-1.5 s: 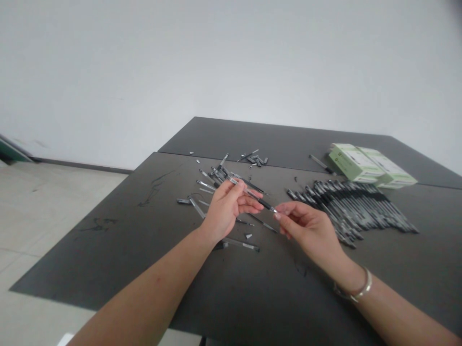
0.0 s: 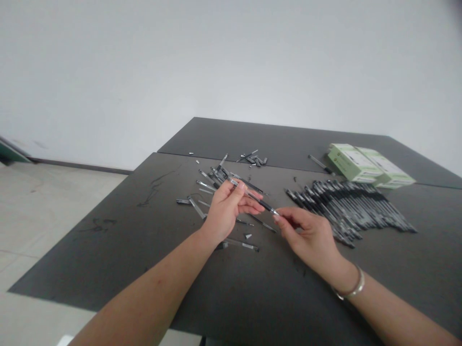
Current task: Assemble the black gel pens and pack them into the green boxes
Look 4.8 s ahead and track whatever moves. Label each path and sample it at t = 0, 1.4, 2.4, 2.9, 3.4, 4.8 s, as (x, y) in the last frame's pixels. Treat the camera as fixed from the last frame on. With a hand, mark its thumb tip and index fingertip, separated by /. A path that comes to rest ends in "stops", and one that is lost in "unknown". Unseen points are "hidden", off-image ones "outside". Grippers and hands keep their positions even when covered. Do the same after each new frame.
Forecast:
black gel pen: (253, 197) (254, 198) (254, 199) (253, 199) (254, 200) (263, 198)
left hand: (248, 183)/(247, 191) (250, 184)/(247, 193) (251, 185)/(247, 193) (251, 185)/(248, 192) (252, 186)/(248, 194) (255, 191)/(252, 189)
right hand: (279, 218)/(274, 219) (277, 215)/(274, 227) (276, 215)/(272, 232) (275, 216)/(272, 232) (273, 218)/(276, 232) (287, 206)/(286, 206)

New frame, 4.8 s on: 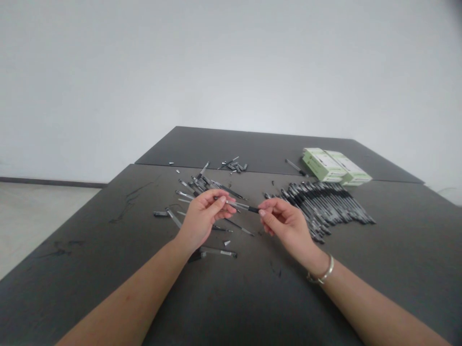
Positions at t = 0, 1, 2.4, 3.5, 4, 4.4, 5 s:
black gel pen: (238, 205) (231, 193) (198, 181) (202, 188) (208, 190) (201, 186) (203, 187)
clear pen barrel with black grip: hidden hidden hidden (215, 199) (231, 207) (228, 214) (222, 222)
left hand: (230, 199)/(228, 197) (213, 186)/(211, 188) (183, 176)/(180, 178) (190, 177)/(188, 180) (193, 178)/(191, 181) (188, 177)/(186, 180) (187, 176)/(186, 179)
right hand: (259, 211)/(260, 211) (287, 195)/(283, 198) (214, 203)/(212, 200) (228, 203)/(229, 204) (244, 208)/(240, 203) (242, 216)/(239, 212) (233, 210)/(233, 210)

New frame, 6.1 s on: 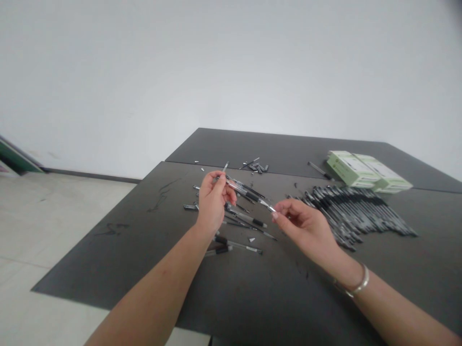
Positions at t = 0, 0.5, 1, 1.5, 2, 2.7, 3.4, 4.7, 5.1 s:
black gel pen: (245, 193) (245, 192) (247, 193) (252, 198) (255, 198) (324, 206) (301, 207) hidden hidden
clear pen cap: (273, 210) (273, 209) (272, 210) (274, 217) (275, 214) (344, 186) hidden hidden hidden
left hand: (227, 174)/(224, 176) (228, 175)/(225, 176) (232, 179)/(231, 177) (241, 184)/(239, 182) (238, 183)/(239, 179) (260, 206)/(265, 206) (256, 213)/(267, 211) (314, 259)/(319, 240) (395, 319)/(419, 300)
right hand: (273, 215)/(273, 215) (276, 216)/(276, 215) (276, 217)/(276, 217) (277, 220)/(276, 225) (277, 216)/(277, 221) (332, 190)/(330, 201) (301, 211)/(301, 211) (301, 221)/(298, 220) (288, 227)/(287, 226)

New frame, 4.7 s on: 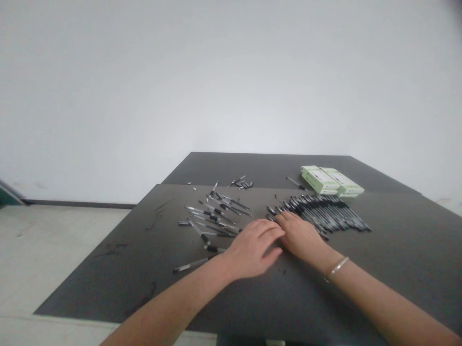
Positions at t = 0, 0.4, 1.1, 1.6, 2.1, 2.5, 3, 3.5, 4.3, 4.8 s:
clear pen barrel with black grip: (225, 227) (225, 227) (225, 227) (225, 227) (228, 223) (229, 221) (223, 211) (203, 198) (202, 200) (205, 202)
thin black ink refill: hidden hidden hidden hidden hidden hidden hidden (220, 233) (221, 230) (246, 219)
left hand: (282, 252)/(286, 237) (336, 288)/(350, 271) (363, 307)/(365, 291) (363, 314)/(361, 297) (255, 223)/(265, 214) (214, 203)/(222, 200) (225, 206)/(229, 203) (207, 194)/(207, 198) (205, 195)/(205, 198) (200, 193)/(200, 196)
right hand: (279, 226)/(277, 226) (268, 232)/(268, 233) (257, 237)/(261, 241) (255, 240)/(258, 244) (244, 232)/(240, 232) (245, 229)/(245, 230) (237, 226)/(238, 227) (237, 232)/(234, 232) (233, 230)/(233, 235) (260, 224)/(262, 233)

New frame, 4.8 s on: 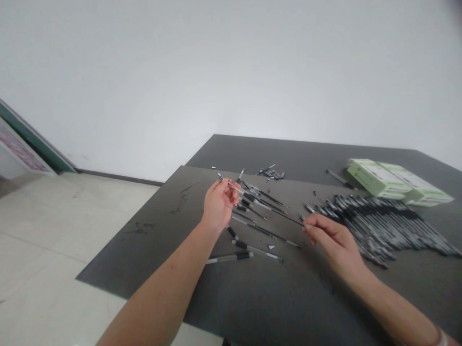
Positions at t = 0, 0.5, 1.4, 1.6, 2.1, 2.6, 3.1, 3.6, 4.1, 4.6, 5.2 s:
clear pen barrel with black grip: (240, 191) (240, 191) (241, 192) (241, 192) (246, 191) (260, 202) (257, 201) (239, 187) (229, 183) (213, 177) (215, 177)
thin black ink refill: (287, 217) (290, 219) (291, 218) (291, 217) (289, 216) (276, 218) hidden hidden hidden hidden hidden
left hand: (231, 179)/(231, 183) (230, 180)/(231, 183) (231, 179)/(232, 183) (231, 180)/(233, 183) (240, 180)/(239, 186) (257, 192)/(258, 197) (253, 194)/(249, 187) (232, 184)/(233, 183) (222, 182)/(222, 181) (207, 177)/(205, 176) (208, 178)/(206, 177)
right hand: (305, 225)/(306, 236) (310, 227)/(311, 240) (312, 226)/(313, 240) (312, 225)/(312, 238) (306, 226)/(307, 240) (289, 234)/(282, 230) (297, 224)/(288, 229) (306, 213)/(302, 222) (265, 208)/(254, 200) (245, 205)/(240, 196) (234, 188)/(231, 188)

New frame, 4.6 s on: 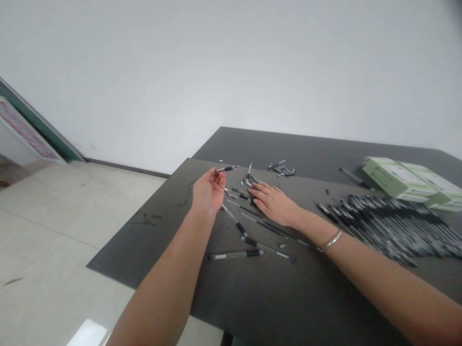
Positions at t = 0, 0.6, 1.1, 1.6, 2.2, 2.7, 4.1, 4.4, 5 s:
clear pen barrel with black grip: (222, 170) (224, 171) (229, 173) (245, 182) (262, 191) (267, 193) (271, 192) stops
silver cone pen tip: hidden hidden hidden (267, 190) (300, 212) (298, 214) (300, 211) stops
left hand: (216, 171)/(215, 169) (217, 171)/(216, 170) (219, 171)/(218, 170) (236, 176)/(235, 173) (253, 179)/(246, 176) (257, 181)/(250, 177) (262, 182)/(255, 178) stops
right hand: (255, 201)/(249, 191) (243, 183)/(239, 183) (240, 188)/(239, 190) (267, 194)/(265, 193) (300, 215)/(301, 210) (296, 218)/(298, 214) (300, 213)/(299, 212) (301, 212)/(299, 212) (301, 212)/(295, 213)

